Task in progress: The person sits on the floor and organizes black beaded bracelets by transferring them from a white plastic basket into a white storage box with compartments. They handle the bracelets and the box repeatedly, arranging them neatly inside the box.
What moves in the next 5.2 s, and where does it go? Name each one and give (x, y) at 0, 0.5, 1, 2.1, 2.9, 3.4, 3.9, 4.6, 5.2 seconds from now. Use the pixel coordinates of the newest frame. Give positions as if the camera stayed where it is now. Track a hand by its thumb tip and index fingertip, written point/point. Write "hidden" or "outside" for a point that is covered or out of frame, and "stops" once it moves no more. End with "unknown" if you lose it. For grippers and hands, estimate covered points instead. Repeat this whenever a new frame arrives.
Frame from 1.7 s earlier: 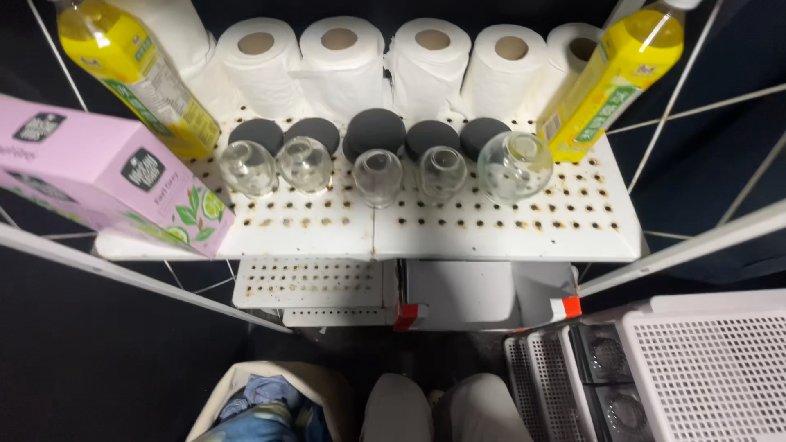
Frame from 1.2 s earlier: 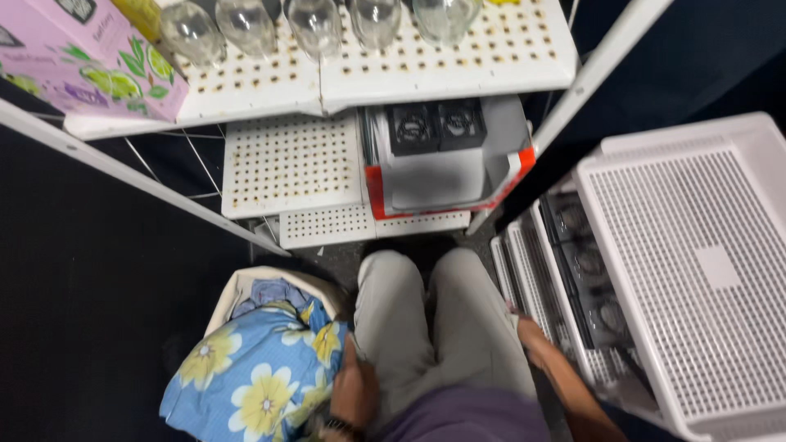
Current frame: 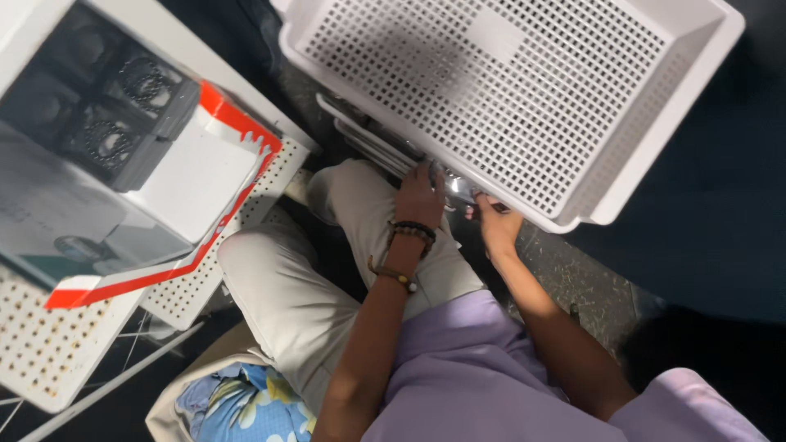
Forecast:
black-framed clear case with beaded bracelet: (457, 187) (444, 171) (341, 191) (220, 160) (208, 135) (204, 141) stops
left hand: (439, 175)/(427, 166) (425, 192)/(416, 166) (305, 265)/(292, 248) (200, 211)/(154, 217) (194, 202)/(181, 178) (328, 288)/(325, 276) (333, 267)/(329, 277) (316, 253)/(318, 276) (401, 175)/(363, 143)
right hand: (467, 197)/(475, 201) (472, 202)/(482, 192) (359, 231)/(362, 213) (224, 181)/(219, 160) (227, 211)/(206, 196) (293, 286)/(276, 268) (304, 291)/(285, 293) (301, 257)/(283, 256) (426, 188)/(433, 168)

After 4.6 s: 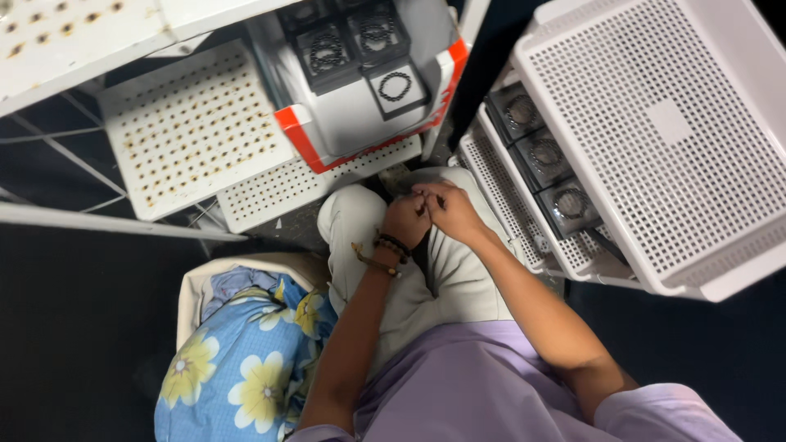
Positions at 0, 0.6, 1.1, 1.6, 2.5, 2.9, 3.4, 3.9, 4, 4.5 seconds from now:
black-framed clear case with beaded bracelet: (544, 155) (544, 155) (541, 168) (538, 178) (372, 131) (337, 102) (344, 110) (339, 108) (342, 105) (347, 110)
left hand: (437, 207)/(426, 226) (542, 183)/(524, 145) (536, 176)/(524, 155) (519, 180)/(519, 165) (379, 177)/(346, 158) (357, 106)/(317, 113) (348, 100)/(314, 113) (322, 65)/(287, 83) (321, 61)/(289, 81) (401, 137)/(402, 145)
right hand: (431, 200)/(416, 192) (545, 210)/(557, 199) (546, 198)/(543, 209) (544, 219)/(556, 215) (411, 148)/(415, 138) (368, 109)/(371, 107) (369, 118)/(373, 118) (370, 115)/(374, 115) (369, 113)/(373, 114) (392, 172)/(395, 173)

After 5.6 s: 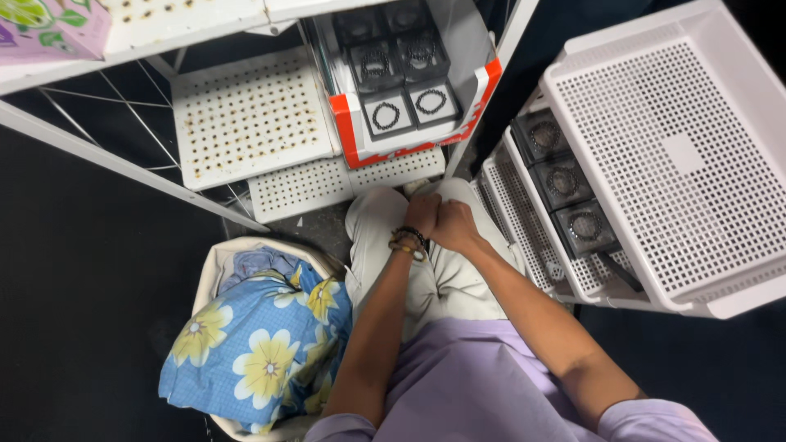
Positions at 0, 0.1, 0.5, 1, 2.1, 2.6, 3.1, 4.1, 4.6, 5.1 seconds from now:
black-framed clear case with beaded bracelet: (586, 227) (586, 227) (586, 227) (586, 227) (581, 242) (567, 237) (457, 169) (431, 96) stops
left hand: (446, 193)/(448, 209) (450, 195)/(452, 210) (494, 179)/(479, 198) (577, 201)/(573, 202) (568, 229)/(569, 221) (552, 228)/(559, 212) (435, 188)/(427, 165) (418, 98)/(408, 89) (420, 106)/(408, 91) (417, 106)/(411, 93)
right hand: (417, 220)/(440, 236) (420, 217)/(443, 234) (469, 188)/(481, 213) (574, 242)/(578, 245) (586, 274)/(596, 274) (573, 270)/(581, 271) (476, 202)/(487, 187) (417, 96)/(452, 113) (414, 101)/(445, 107) (413, 100)/(432, 107)

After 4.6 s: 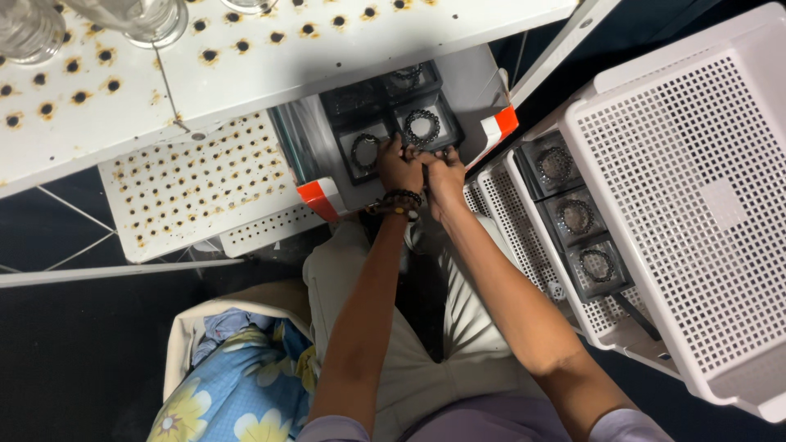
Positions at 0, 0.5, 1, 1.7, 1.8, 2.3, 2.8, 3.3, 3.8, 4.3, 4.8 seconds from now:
black-framed clear case with beaded bracelet: (553, 163) (553, 163) (553, 163) (553, 163) (553, 163) (553, 163) (539, 161) (544, 185) (459, 237) (463, 236) (443, 220)
left hand: (413, 147)/(396, 127) (409, 146)/(399, 127) (453, 232)/(449, 209) (463, 268)/(462, 243) (466, 267)/(465, 242) (499, 237)/(508, 222) (538, 155)/(526, 130) (531, 186)/(521, 180) (440, 268)/(432, 253) (441, 272)/(433, 256) (432, 275)/(412, 247)
right hand: (407, 149)/(442, 144) (406, 151)/(427, 147) (441, 234)/(434, 221) (454, 265)/(446, 259) (454, 265)/(446, 259) (526, 233)/(522, 221) (550, 190)/(535, 214) (557, 209)/(569, 208) (496, 264)/(502, 246) (496, 267)/(502, 250) (479, 243)/(484, 229)

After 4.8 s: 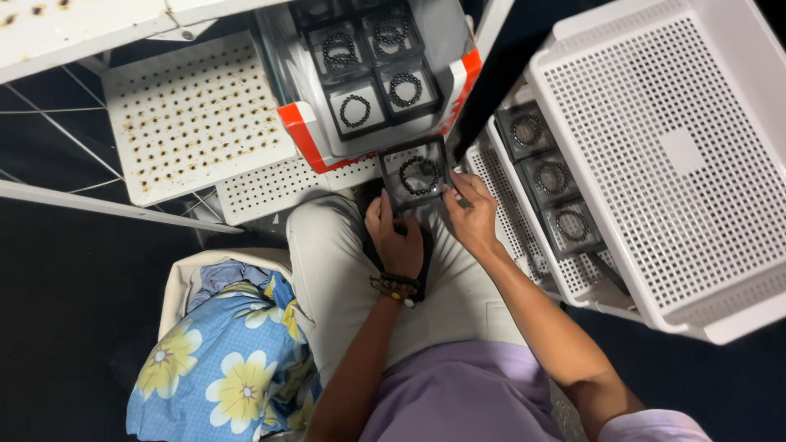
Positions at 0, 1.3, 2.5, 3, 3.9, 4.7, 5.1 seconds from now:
black-framed clear case with beaded bracelet: (416, 174) (360, 106) stops
left hand: (403, 223)/(385, 196) (357, 122)/(334, 113) (419, 222)/(404, 208) (416, 223)/(406, 212) (434, 210)/(429, 197) (541, 185)/(523, 153) (532, 186)/(520, 162)
right hand: (447, 193)/(451, 178) (379, 112)/(378, 100) (410, 234)/(421, 236) (418, 236)/(419, 238) (431, 213)/(419, 207) (546, 212)/(545, 226) (546, 232)/(549, 237)

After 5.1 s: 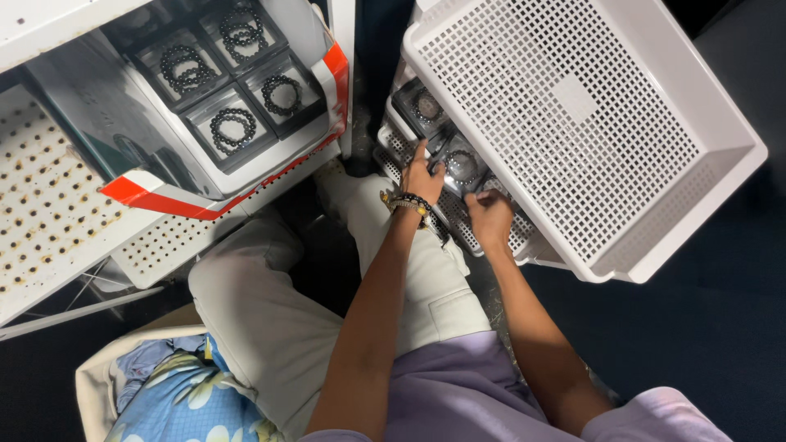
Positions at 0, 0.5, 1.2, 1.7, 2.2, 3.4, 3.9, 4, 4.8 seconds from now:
black-framed clear case with beaded bracelet: (459, 165) (458, 167) (357, 175) (263, 140) (263, 91) stops
left hand: (442, 165)/(424, 141) (440, 161)/(431, 154) (338, 200)/(321, 183) (246, 171)/(211, 156) (250, 113)/(217, 87) (270, 134)/(212, 95) outside unknown
right hand: (470, 204)/(475, 207) (476, 205)/(491, 190) (394, 205)/(399, 180) (297, 192)/(314, 146) (263, 124)/(306, 79) (281, 149)/(286, 122) (291, 256)/(283, 246) (292, 254)/(285, 242) (451, 220)/(447, 209)

